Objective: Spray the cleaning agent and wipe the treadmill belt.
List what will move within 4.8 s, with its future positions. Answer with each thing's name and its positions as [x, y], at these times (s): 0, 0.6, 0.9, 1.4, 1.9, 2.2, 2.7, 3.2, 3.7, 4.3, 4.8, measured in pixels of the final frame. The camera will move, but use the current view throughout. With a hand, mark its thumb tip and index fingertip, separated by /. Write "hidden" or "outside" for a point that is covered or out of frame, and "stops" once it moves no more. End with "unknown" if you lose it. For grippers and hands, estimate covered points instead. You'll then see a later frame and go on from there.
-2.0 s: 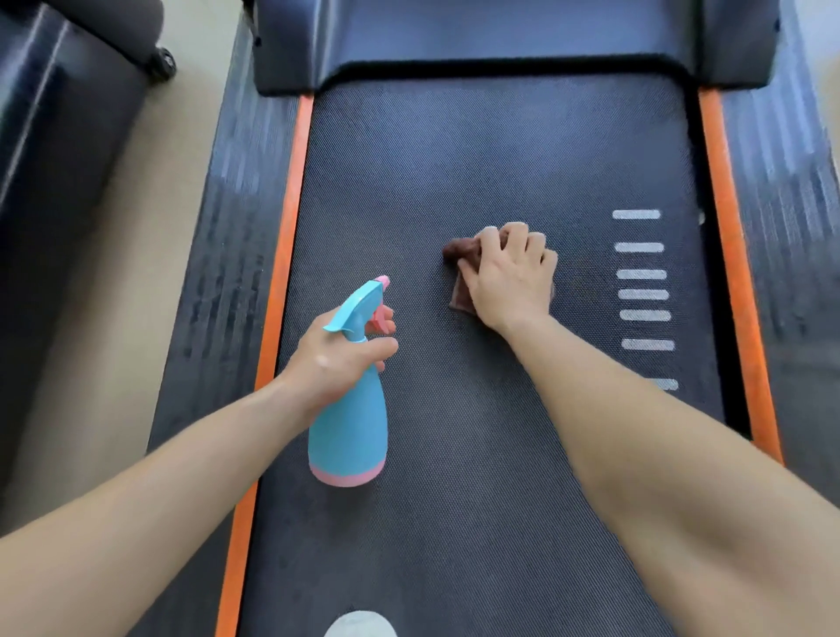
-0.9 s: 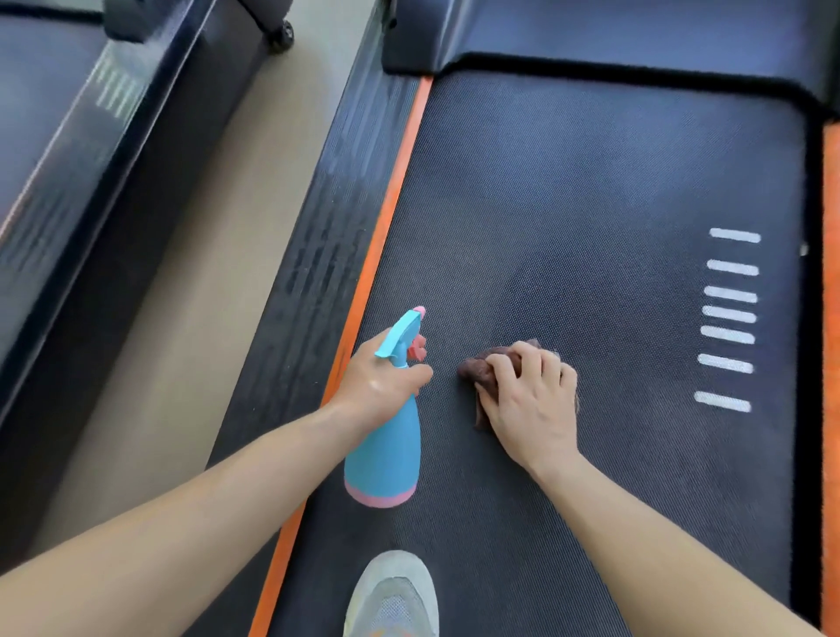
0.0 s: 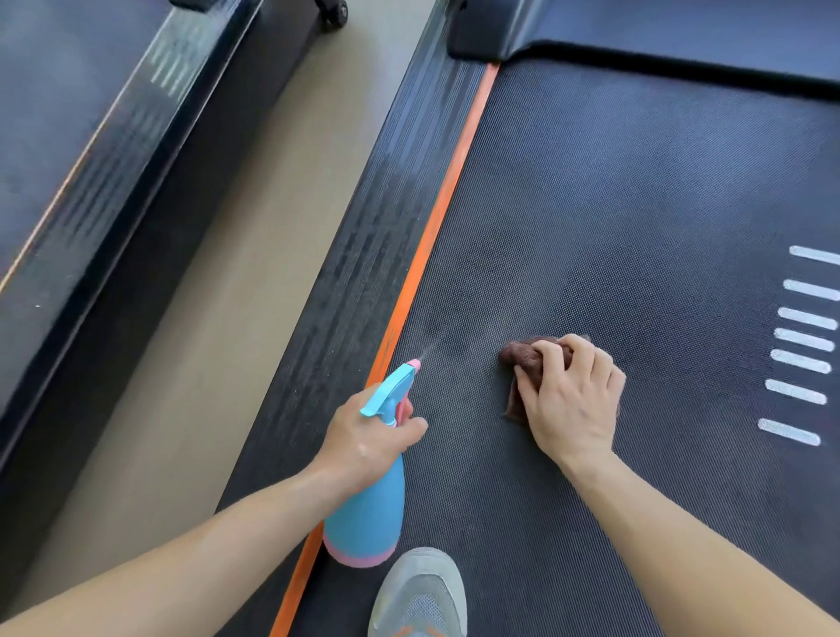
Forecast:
blue and pink spray bottle: [371, 479] [392, 411] [377, 379] [375, 371] [377, 307] [375, 283] [347, 249] [358, 253] [356, 260] [364, 262] [386, 350]
brown cleaning cloth: [543, 374] [528, 218] [470, 321] [468, 294] [496, 191] [479, 238] [474, 253] [477, 244] [470, 254] [453, 316] [482, 368]
left hand: [420, 419]/[408, 419] [428, 358]/[436, 316] [407, 325]/[414, 292] [405, 313]/[410, 278] [404, 250]/[408, 225] [397, 222]/[395, 182] [367, 203]/[369, 184] [374, 209]/[383, 170] [368, 215]/[380, 178] [377, 222]/[386, 195] [410, 309]/[429, 261]
right hand: [523, 368]/[547, 351] [511, 194]/[536, 187] [448, 329]/[464, 312] [450, 299]/[469, 285] [470, 179]/[492, 166] [452, 237]/[469, 220] [454, 257]/[462, 234] [454, 247]/[470, 229] [450, 251]/[470, 239] [432, 319]/[446, 306] [467, 381]/[475, 361]

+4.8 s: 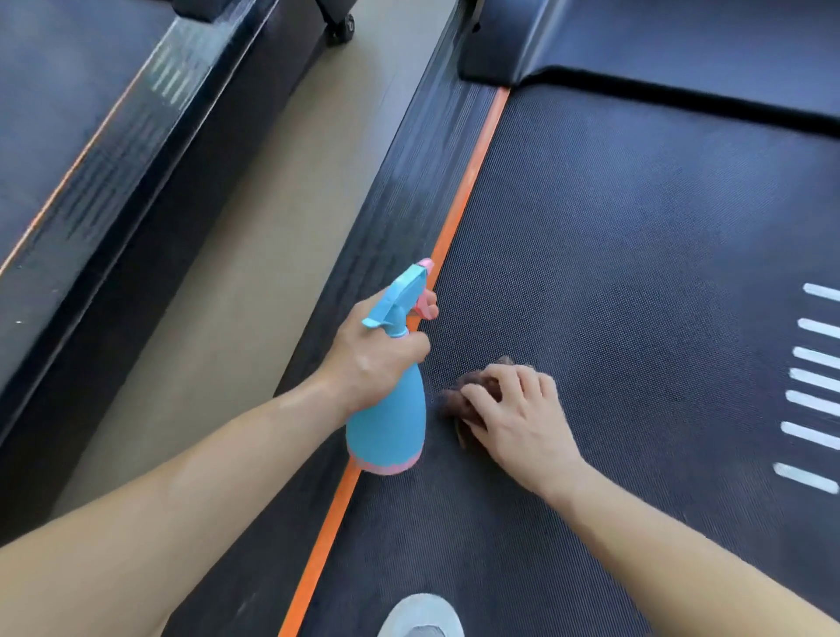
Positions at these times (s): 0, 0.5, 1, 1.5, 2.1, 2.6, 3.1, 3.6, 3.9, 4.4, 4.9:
blue and pink spray bottle: [391, 386] [424, 414] [476, 497] [427, 523] [336, 608] [308, 573] [328, 536] [334, 516] [327, 508] [327, 489] [319, 486]
brown cleaning cloth: [487, 401] [527, 405] [591, 478] [594, 481] [545, 496] [490, 381] [518, 398] [488, 436] [464, 383] [436, 389] [431, 407]
left hand: [417, 342]/[438, 293] [458, 373]/[476, 341] [522, 463]/[543, 436] [481, 486]/[493, 467] [392, 537]/[390, 537] [353, 515]/[375, 472] [365, 486]/[388, 455] [373, 471]/[398, 435] [365, 459]/[380, 432] [356, 437]/[373, 409] [350, 431]/[367, 401]
right hand: [472, 413]/[481, 393] [508, 408]/[519, 385] [573, 485]/[584, 458] [569, 487]/[583, 459] [522, 499]/[536, 466] [467, 380]/[491, 367] [499, 398]/[521, 384] [466, 447]/[481, 425] [440, 372]/[461, 354] [414, 393]/[432, 378] [410, 413]/[423, 393]

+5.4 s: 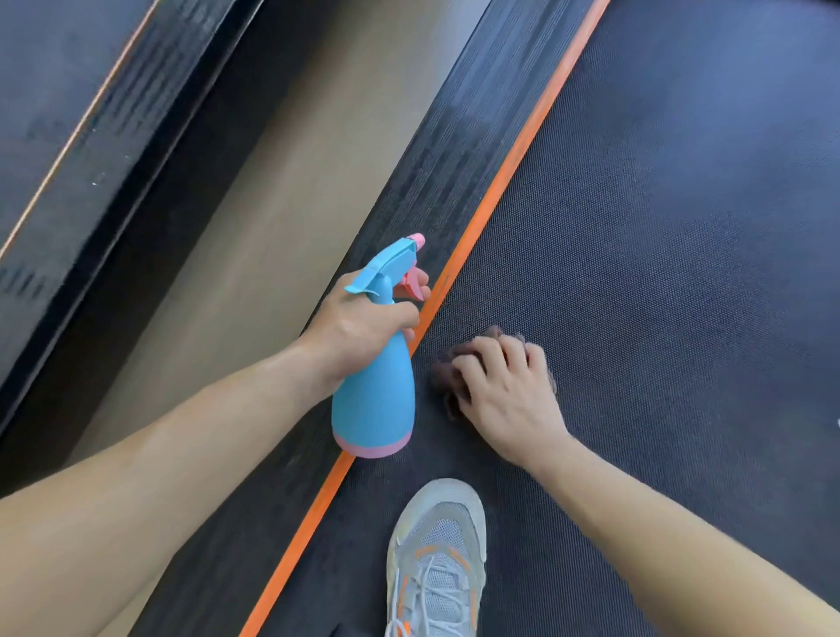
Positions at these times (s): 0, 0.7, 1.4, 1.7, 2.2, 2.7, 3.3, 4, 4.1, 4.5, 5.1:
blue and pink spray bottle: [375, 363] [572, 356] [719, 438] [726, 436] [666, 431] [662, 435] [764, 371] [740, 357] [738, 359] [726, 342] [738, 354]
brown cleaning cloth: [479, 374] [705, 370] [776, 551] [794, 609] [761, 571] [756, 565] outside [764, 466] [768, 467] [760, 451] [769, 467]
left hand: [410, 314]/[429, 286] [629, 333]/[654, 308] [785, 462]/[835, 479] [797, 468]/[802, 468] [765, 473]/[740, 449] [758, 474]/[725, 451] outside outside [832, 359]/outside [827, 340]/outside [836, 357]/outside
right hand: [462, 381]/[473, 360] [690, 361]/[718, 353] [760, 534]/[813, 541] [780, 587]/[836, 604] [741, 550]/[794, 566] [738, 547]/[792, 564] outside [738, 456]/[778, 456] [750, 449]/[786, 450] [742, 438]/[772, 439] [756, 455]/[781, 453]

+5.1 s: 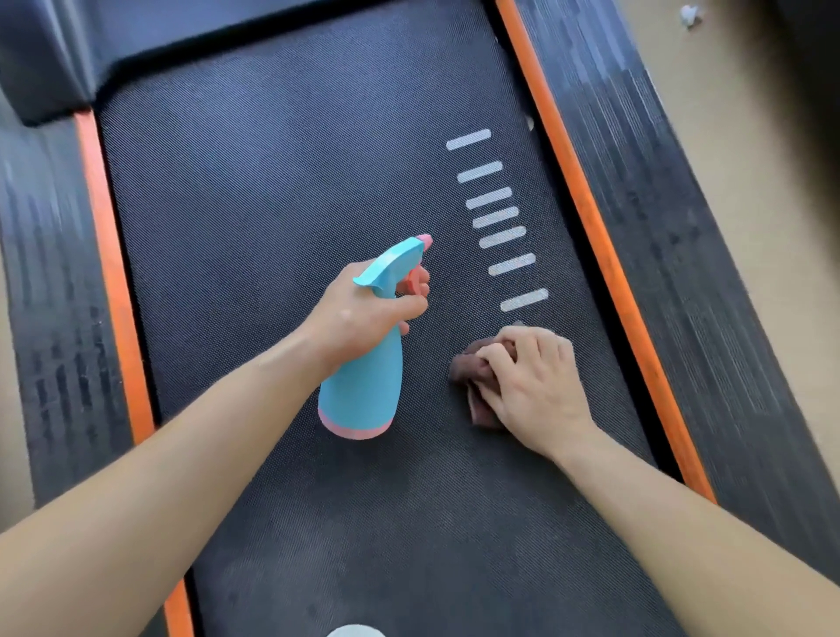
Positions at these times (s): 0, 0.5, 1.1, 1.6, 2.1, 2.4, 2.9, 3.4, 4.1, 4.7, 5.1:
blue and pink spray bottle: [366, 353] [395, 363] [408, 355] [371, 356] [344, 358] [326, 352] [227, 422] [178, 498] outside outside outside
brown cleaning cloth: [496, 376] [573, 395] [565, 370] [510, 354] [472, 332] [445, 350] [386, 380] [339, 365] [329, 368] [360, 486] [382, 578]
left hand: [421, 299]/[435, 273] [451, 313]/[473, 273] [466, 307]/[481, 284] [424, 306]/[437, 286] [394, 299]/[409, 261] [371, 295]/[382, 253] [271, 356]/[282, 308] [215, 424]/[220, 373] [262, 565]/[270, 518] outside outside
right hand: [482, 376]/[496, 357] [557, 383]/[582, 378] [549, 355]/[578, 346] [492, 346]/[514, 326] [451, 325]/[469, 303] [427, 352]/[442, 333] [375, 390]/[379, 367] [324, 375]/[336, 354] [312, 374]/[329, 350] [340, 505]/[352, 460] [371, 601]/[369, 555]

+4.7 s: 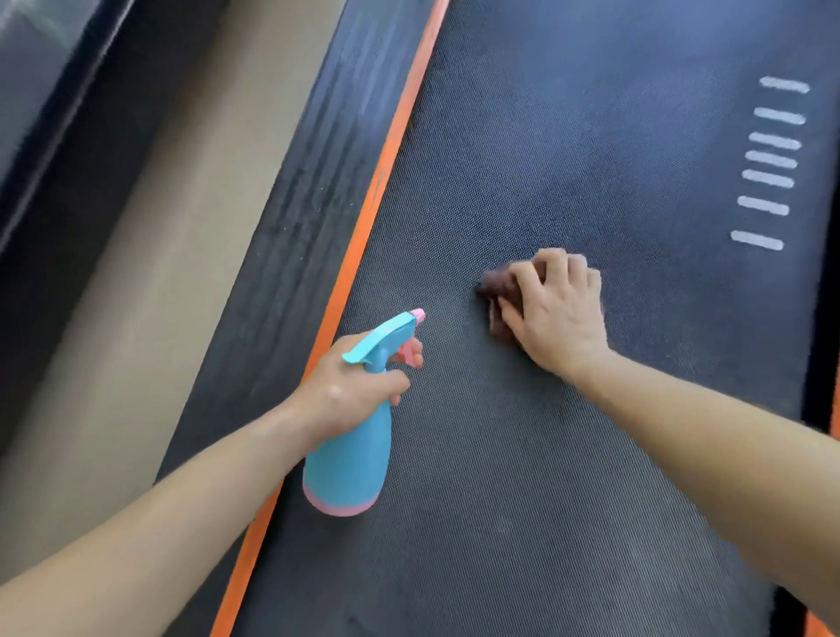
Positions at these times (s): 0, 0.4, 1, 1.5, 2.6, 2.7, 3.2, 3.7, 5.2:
blue and pink spray bottle: [356, 428] [345, 462] [309, 519] [292, 559] [274, 518] [272, 516] [284, 509] [273, 488] [274, 471]
brown cleaning cloth: [524, 297] [495, 378] [473, 414] [444, 403] [410, 322] [413, 284] [394, 309] [389, 305] [431, 320]
left hand: [397, 382]/[419, 360] [380, 406]/[393, 391] [344, 440]/[336, 452] [332, 479]/[336, 450] [304, 445]/[313, 421] [305, 440]/[314, 417] [313, 436]/[321, 415] [299, 414]/[306, 396] [310, 399]/[321, 377]
right hand: [503, 298]/[525, 276] [477, 389]/[492, 357] [452, 422]/[464, 390] [427, 409]/[439, 373] [388, 315]/[405, 293] [396, 276]/[416, 258] [375, 304]/[393, 285] [369, 299]/[383, 281] [419, 322]/[435, 304]

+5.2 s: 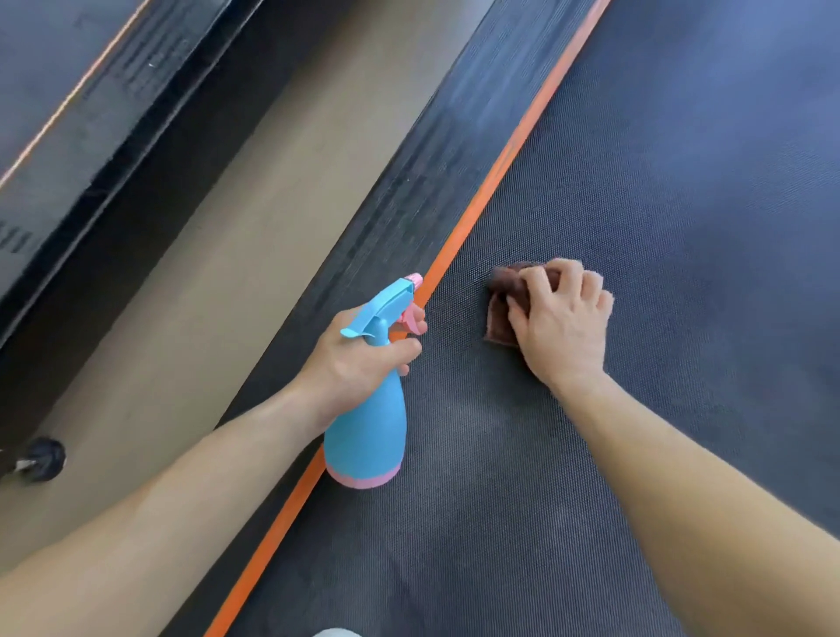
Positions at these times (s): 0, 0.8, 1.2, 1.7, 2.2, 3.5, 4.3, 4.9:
blue and pink spray bottle: [369, 399] [468, 390] [597, 451] [592, 499] [522, 528] [559, 470] [515, 419] [519, 426]
brown cleaning cloth: [526, 301] [558, 369] [661, 501] [673, 534] [676, 536] [783, 421] [646, 435] [615, 452]
left hand: [417, 341]/[427, 323] [518, 374]/[541, 333] [656, 456]/[705, 413] [651, 505]/[684, 472] [574, 511]/[596, 502] [618, 466]/[659, 428] [568, 410]/[593, 373] [572, 421]/[598, 385]
right hand: [514, 300]/[534, 287] [540, 362]/[561, 352] [647, 489]/[678, 480] [662, 524]/[694, 516] [669, 528]/[696, 517] [796, 400]/[828, 402] [619, 428]/[650, 419] [586, 449]/[615, 435]

